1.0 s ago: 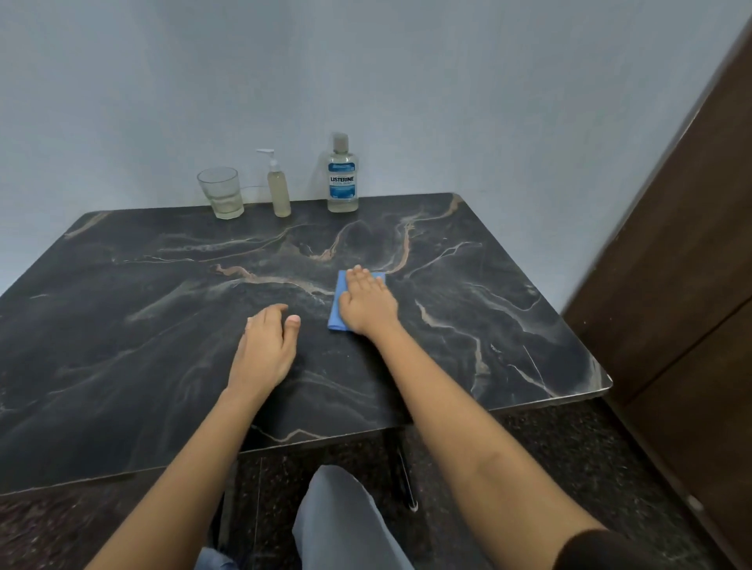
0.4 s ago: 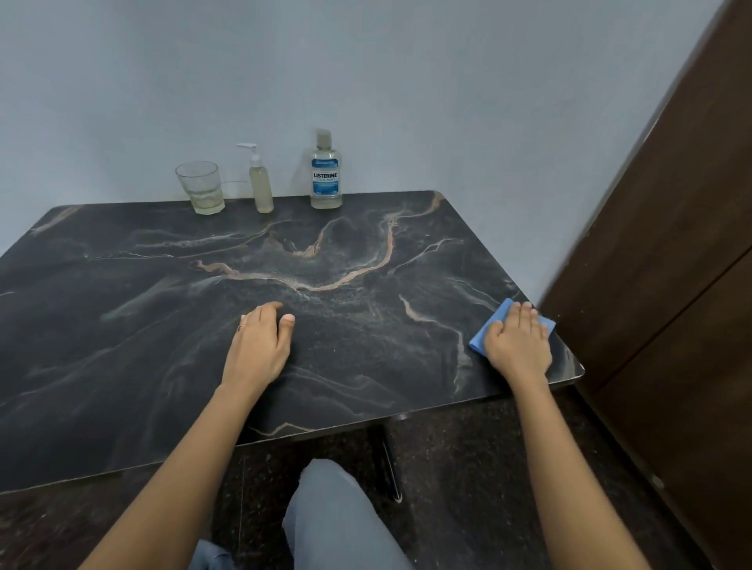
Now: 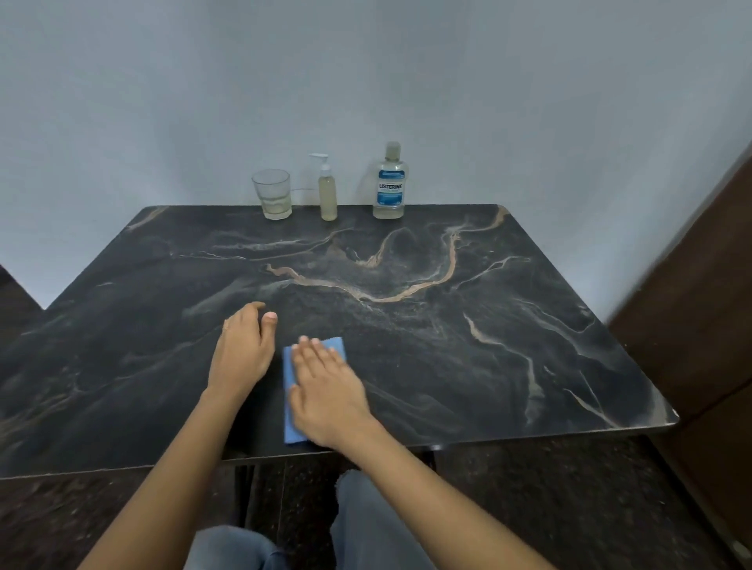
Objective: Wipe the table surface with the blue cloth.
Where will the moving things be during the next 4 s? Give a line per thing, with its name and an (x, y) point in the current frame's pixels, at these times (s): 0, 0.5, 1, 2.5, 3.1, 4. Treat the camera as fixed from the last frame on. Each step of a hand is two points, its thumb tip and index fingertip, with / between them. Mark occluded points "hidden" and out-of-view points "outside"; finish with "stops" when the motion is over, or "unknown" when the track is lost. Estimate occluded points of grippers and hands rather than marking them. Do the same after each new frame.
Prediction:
blue cloth: (315, 389) (290, 290) (420, 269) (226, 449) (251, 260) (197, 214)
left hand: (264, 314)/(257, 311) (238, 301)/(228, 303) (240, 298)/(233, 301) (133, 355)/(132, 353) (167, 288)/(165, 292) (175, 257)/(173, 265)
right hand: (289, 376)/(293, 338) (278, 283)/(279, 264) (415, 264)/(424, 251) (263, 472)/(186, 456) (262, 250)/(251, 242) (212, 219)/(211, 218)

